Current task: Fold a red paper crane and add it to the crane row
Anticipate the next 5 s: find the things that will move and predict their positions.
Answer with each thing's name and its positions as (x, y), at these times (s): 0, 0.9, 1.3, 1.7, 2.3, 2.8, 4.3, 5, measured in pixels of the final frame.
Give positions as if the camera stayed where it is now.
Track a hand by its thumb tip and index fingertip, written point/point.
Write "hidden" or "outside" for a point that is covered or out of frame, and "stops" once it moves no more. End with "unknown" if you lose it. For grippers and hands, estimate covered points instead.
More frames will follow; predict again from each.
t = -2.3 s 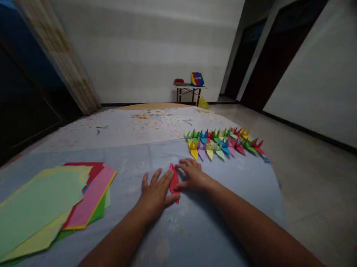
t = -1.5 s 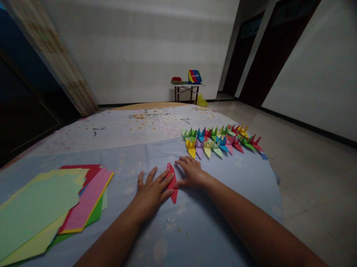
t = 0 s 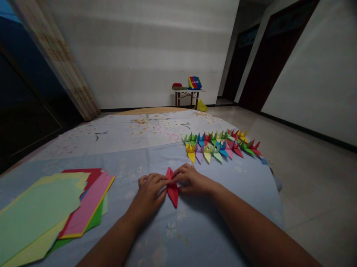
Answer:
left hand: (166, 190)/(173, 182) (169, 189)/(173, 185) (169, 190)/(173, 186) (168, 184)/(171, 183) (170, 183)/(168, 184) (169, 181)/(168, 184) (169, 180)/(167, 183) (170, 190)/(175, 182)
right hand: (178, 191)/(170, 186) (174, 184)/(172, 182) (176, 185)/(174, 183) (174, 180)/(176, 182) (173, 179)/(177, 182) (173, 179)/(178, 182) (174, 177)/(177, 177) (174, 177)/(177, 175)

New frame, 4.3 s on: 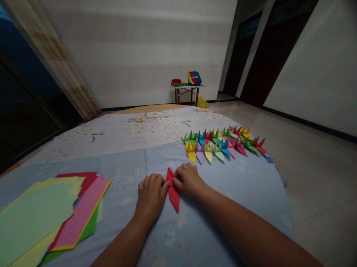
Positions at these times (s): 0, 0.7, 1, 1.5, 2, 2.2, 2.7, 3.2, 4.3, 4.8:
partly folded red paper crane: (173, 190) (174, 189) (173, 189) (174, 189) (173, 190) (174, 189) (174, 189) (174, 189) (171, 189) (162, 177)
left hand: (168, 183)/(166, 186) (169, 194)/(174, 185) (170, 194)/(174, 186) (169, 196)/(173, 185) (170, 195)/(175, 184) (170, 196)/(175, 184) (171, 196)/(175, 186) (168, 197)/(174, 186) (165, 190)/(169, 186) (167, 181)/(167, 181)
right hand: (173, 180)/(177, 179) (174, 180)/(176, 177) (172, 180)/(172, 175) (172, 180)/(171, 177) (172, 181)/(168, 171) (172, 178)/(168, 170) (174, 180)/(171, 170) (174, 181)/(171, 177) (176, 180)/(175, 180) (173, 185)/(163, 172)

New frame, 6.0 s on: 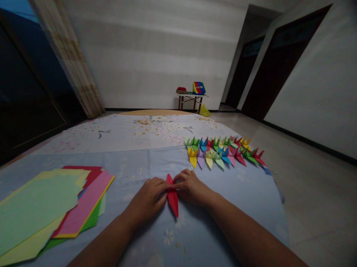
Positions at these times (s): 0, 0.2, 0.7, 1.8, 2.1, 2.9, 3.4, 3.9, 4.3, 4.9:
partly folded red paper crane: (172, 195) (171, 195) (172, 188) (170, 183) stops
left hand: (167, 195)/(175, 189) (166, 199)/(173, 191) (169, 198)/(171, 195) (168, 189)/(167, 189) (169, 189)/(167, 187) (170, 190)/(170, 184) (169, 189)/(171, 182) (168, 190)/(171, 183) (169, 190)/(171, 184) (181, 206)/(176, 191)
right hand: (175, 195)/(168, 190) (176, 196)/(168, 191) (175, 194)/(173, 192) (173, 189)/(177, 187) (173, 189)/(171, 178) (173, 190)/(170, 186) (172, 188)/(170, 184) (177, 181)/(174, 179) (174, 183)/(174, 184) (174, 182)/(174, 180)

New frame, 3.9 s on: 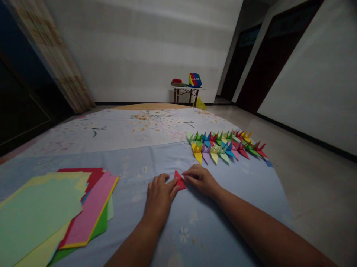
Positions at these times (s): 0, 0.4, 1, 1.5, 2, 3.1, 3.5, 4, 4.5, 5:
partly folded red paper crane: (179, 182) (178, 181) (178, 179) (178, 180) (178, 181) (178, 180) (177, 180) (177, 181) (180, 170) (180, 171)
left hand: (176, 188)/(178, 180) (177, 187)/(179, 181) (191, 202)/(184, 188) (187, 202)/(184, 187) (185, 204)/(183, 187) (188, 204)/(186, 187) (176, 195)/(175, 182) (175, 192)/(173, 181) (181, 177)/(174, 170) (175, 174)/(159, 167)
right hand: (185, 178)/(181, 176) (182, 180)/(182, 181) (182, 179)/(181, 177) (181, 176)/(180, 175) (172, 173)/(178, 168) (180, 177)/(184, 178) (181, 180)/(182, 178) (182, 179)/(182, 179) (186, 170)/(186, 169) (188, 169)/(188, 168)

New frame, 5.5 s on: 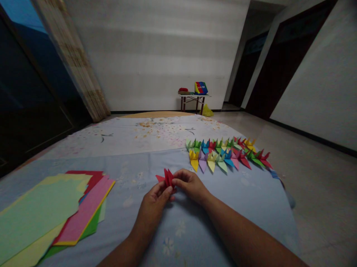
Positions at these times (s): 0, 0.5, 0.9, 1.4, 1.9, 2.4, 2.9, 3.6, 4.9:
left hand: (173, 187)/(173, 181) (169, 185)/(172, 181) (172, 186)/(172, 179) (169, 183)/(172, 180) (170, 185)/(172, 182) (168, 185)/(170, 183) (169, 187)/(158, 175) (170, 189)/(169, 183) (167, 185)/(164, 180)

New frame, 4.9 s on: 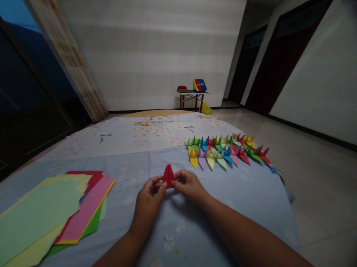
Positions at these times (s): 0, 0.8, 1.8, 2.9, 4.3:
partly folded red paper crane: (168, 177) (171, 186) stops
left hand: (167, 183)/(164, 178) (168, 191)/(168, 185) (177, 206)/(175, 191) (177, 208)/(175, 191) (177, 210)/(174, 195)
right hand: (172, 183)/(172, 182) (173, 186)/(177, 185) (172, 182)/(174, 180) (167, 179)/(176, 173) (172, 189)/(175, 180)

